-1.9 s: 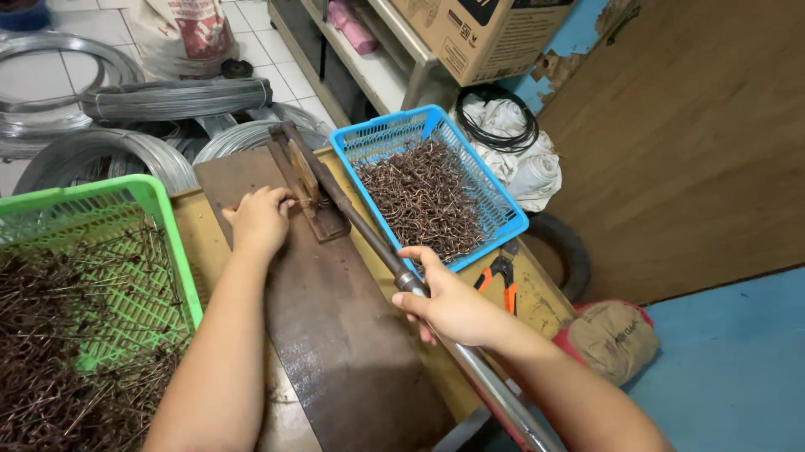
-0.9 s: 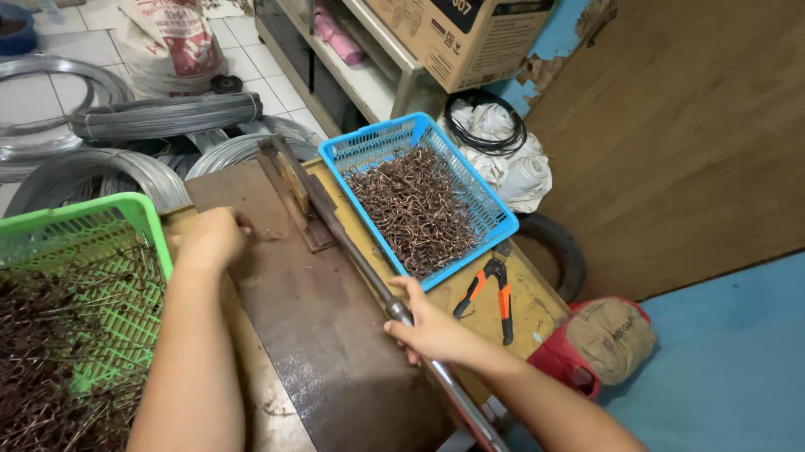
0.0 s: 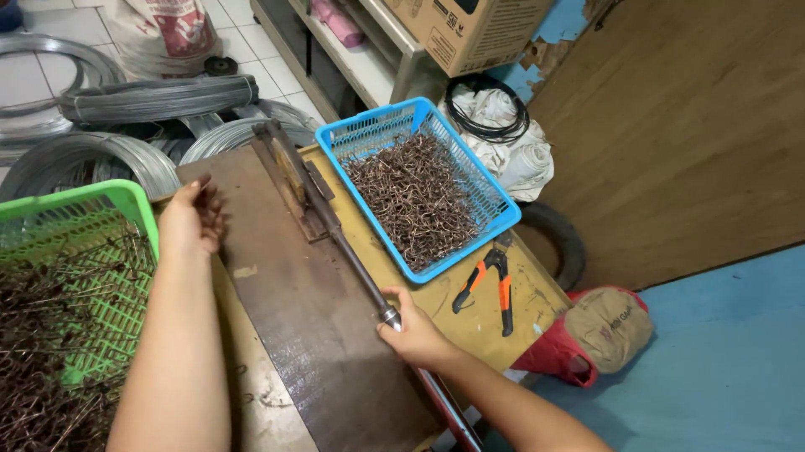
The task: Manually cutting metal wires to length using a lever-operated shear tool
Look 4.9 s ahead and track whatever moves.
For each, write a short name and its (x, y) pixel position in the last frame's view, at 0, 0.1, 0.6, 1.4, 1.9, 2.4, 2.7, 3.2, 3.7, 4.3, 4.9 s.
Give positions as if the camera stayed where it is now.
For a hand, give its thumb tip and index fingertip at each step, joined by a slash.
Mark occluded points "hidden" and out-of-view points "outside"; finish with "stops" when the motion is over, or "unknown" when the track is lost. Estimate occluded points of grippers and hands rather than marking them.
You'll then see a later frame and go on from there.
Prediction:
short bent copper-colored wire: (205, 186) (205, 189) (179, 197) hidden hidden hidden hidden hidden hidden hidden hidden
short bent copper-colored wire: hidden hidden hidden hidden (86, 306) (49, 289) (117, 276) (243, 235) (275, 203) (284, 194) (284, 194)
left hand: (197, 182)/(205, 174) (199, 186)/(207, 180) (175, 205)/(173, 189) (161, 359)/(148, 339) (106, 306)/(94, 309) (28, 284)/(63, 275) (111, 279)/(127, 272) (244, 230)/(239, 226) (272, 201)/(265, 198) (282, 193)/(278, 185) (280, 195)/(280, 199)
right hand: (380, 326)/(382, 293) (380, 327)/(384, 290) (376, 323)/(371, 274) (377, 325)/(372, 275) (378, 328)/(373, 277) (378, 327)/(373, 276) (378, 326)/(373, 276) (376, 332)/(372, 277) (384, 321)/(373, 267) (376, 327)/(366, 273) (382, 319)/(371, 268)

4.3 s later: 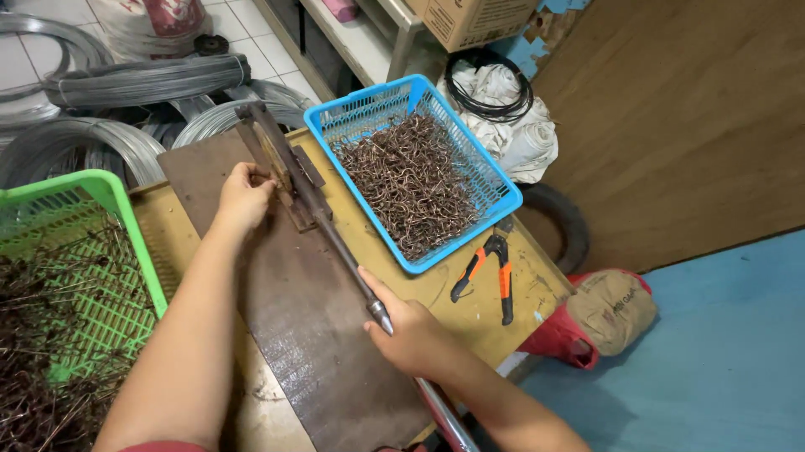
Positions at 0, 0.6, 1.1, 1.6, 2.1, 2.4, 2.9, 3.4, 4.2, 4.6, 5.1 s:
left hand: (272, 182)/(267, 173) (269, 184)/(269, 187) (275, 183)/(270, 180) (267, 184)/(261, 169) (273, 190)/(278, 191) (273, 188)/(277, 183) stops
right hand: (371, 325)/(360, 267) (376, 319)/(365, 263) (372, 324)/(359, 268) (371, 322)/(361, 270) (367, 324)/(371, 284) (365, 325)/(364, 290) (363, 325)/(367, 285) (364, 325)/(373, 285) (367, 322)/(371, 284) (369, 319)/(374, 280) (365, 322)/(371, 286)

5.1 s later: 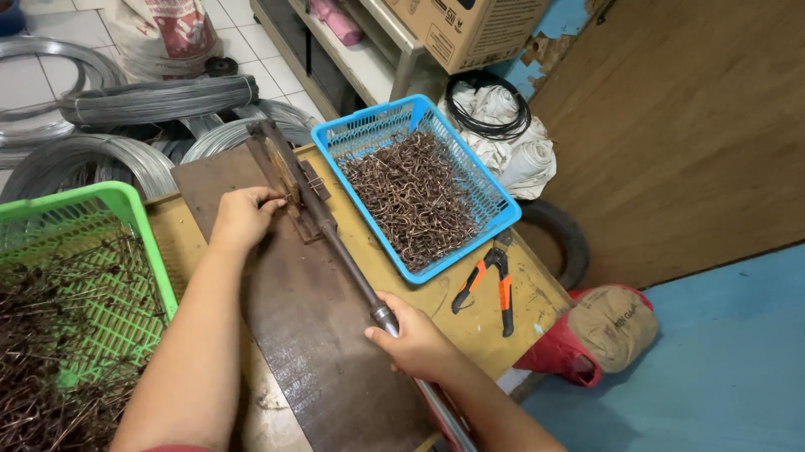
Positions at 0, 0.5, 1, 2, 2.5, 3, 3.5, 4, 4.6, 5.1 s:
short bent copper-colored wire: (286, 198) (287, 201) (287, 201) (287, 201) (287, 201) (281, 199) (276, 198) (280, 201) (269, 237) (274, 167)
left hand: (281, 201)/(282, 197) (392, 229)/(383, 186) (417, 248)/(413, 203) (413, 253)/(414, 206) (415, 255)/(414, 208) (321, 214)/(317, 212) (273, 200)/(273, 196) (273, 203)/(271, 199) (266, 242)/(263, 238) (274, 166)/(280, 150)
right hand: (368, 331)/(374, 296) (374, 330)/(368, 304) (357, 328)/(375, 330) (369, 322)/(383, 327) (371, 323)/(384, 333) (365, 321)/(385, 331) (363, 326)/(384, 323) (379, 328)/(386, 287) (382, 324)/(388, 284) (381, 326)/(382, 296)

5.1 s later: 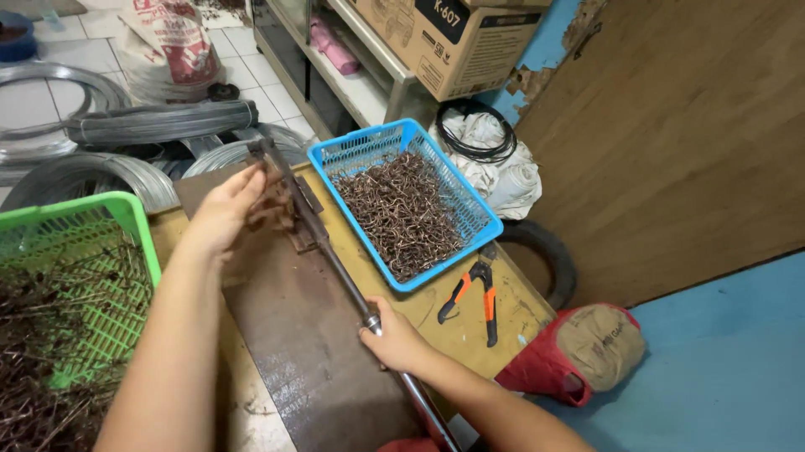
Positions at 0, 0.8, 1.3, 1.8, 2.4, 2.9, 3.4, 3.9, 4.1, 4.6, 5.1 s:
steel shear lever: (364, 308) (362, 311) (364, 312) (364, 311) (365, 311) (365, 309) (364, 311) (363, 310) (362, 309) (361, 310) (365, 284)
short bent copper-colored wire: (264, 177) (169, 200) hidden hidden hidden hidden hidden hidden hidden hidden hidden
short bent copper-colored wire: hidden hidden hidden hidden hidden (138, 293) (138, 287) (114, 281) (104, 281) (117, 253) (266, 217)
left hand: (264, 175)/(271, 162) (178, 202)/(164, 187) (147, 310)/(88, 289) (156, 331)/(132, 318) (155, 327)/(135, 317) (139, 294)/(147, 289) (138, 292)/(141, 275) (108, 282)/(106, 277) (97, 278)/(96, 274) (114, 261)/(111, 247) (264, 217)/(264, 213)
right hand: (363, 330)/(364, 302) (356, 331)/(354, 282) (356, 334)/(355, 283) (355, 333)/(355, 283) (356, 331)/(356, 283) (357, 331)/(356, 282) (355, 332)/(354, 281) (355, 331)/(354, 281) (354, 331)/(355, 280) (352, 336)/(356, 281) (363, 316)/(352, 256)

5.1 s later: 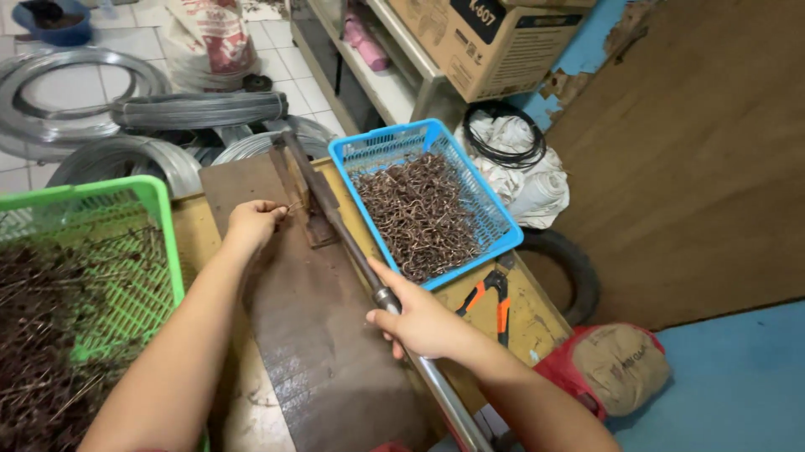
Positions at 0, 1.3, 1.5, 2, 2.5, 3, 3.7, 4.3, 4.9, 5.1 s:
steel shear lever: (379, 288) (378, 300) (379, 299) (376, 302) (377, 303) (374, 304) stops
left hand: (286, 209)/(286, 206) (298, 206)/(302, 209) (302, 201)/(300, 203) (304, 201)/(304, 204) (316, 173)/(304, 155) (413, 247)/(411, 206) (411, 252)/(411, 211) (410, 255)/(413, 211) (377, 231)/(367, 209) (285, 205)/(252, 194)
right hand: (374, 320)/(367, 258) (371, 327)/(372, 274) (373, 329)/(372, 280) (369, 330)/(368, 284) (371, 331)/(369, 282) (361, 331)/(376, 292) (374, 332)/(370, 319) (381, 335)/(379, 324) (376, 332)/(370, 318) (372, 334)/(377, 314)

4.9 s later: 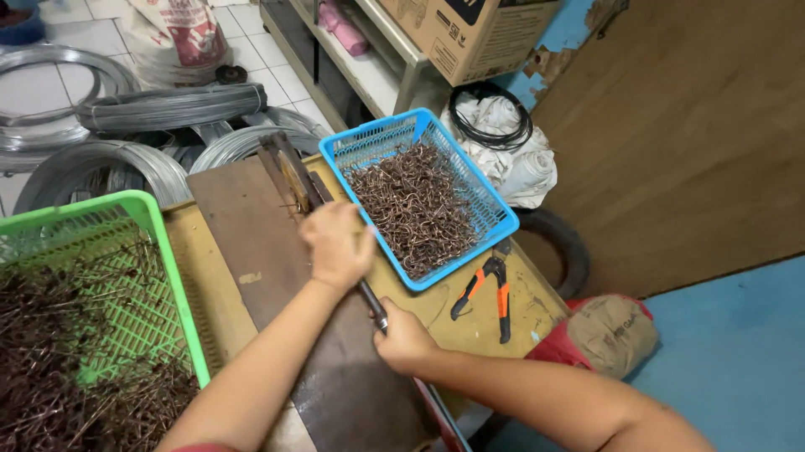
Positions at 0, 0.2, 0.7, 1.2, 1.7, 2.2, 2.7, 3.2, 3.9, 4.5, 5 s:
steel shear lever: (372, 303) (374, 308) (372, 313) (387, 284) (384, 287) (384, 305) stops
short bent copper-colored wire: (288, 206) (288, 206) (281, 212) (287, 217) (295, 234) (239, 211) (225, 202) (213, 201) hidden hidden hidden
left hand: (372, 230)/(360, 209) (276, 211)/(240, 201) (277, 211)/(278, 211) (285, 219)/(283, 214) (290, 235)/(291, 230) (230, 211)/(220, 218) (173, 175)/(213, 162) (205, 196)/(211, 188) (189, 363)/(167, 367) (194, 360)/(162, 354) (187, 357)/(160, 340)
right hand: (380, 331)/(371, 317) (376, 333)/(379, 313) (366, 334)/(379, 300) (384, 313)/(390, 260) (380, 317)/(389, 264) (380, 332)/(388, 287) (382, 325)/(383, 290) (377, 328)/(369, 284) (380, 325)/(371, 277) stops

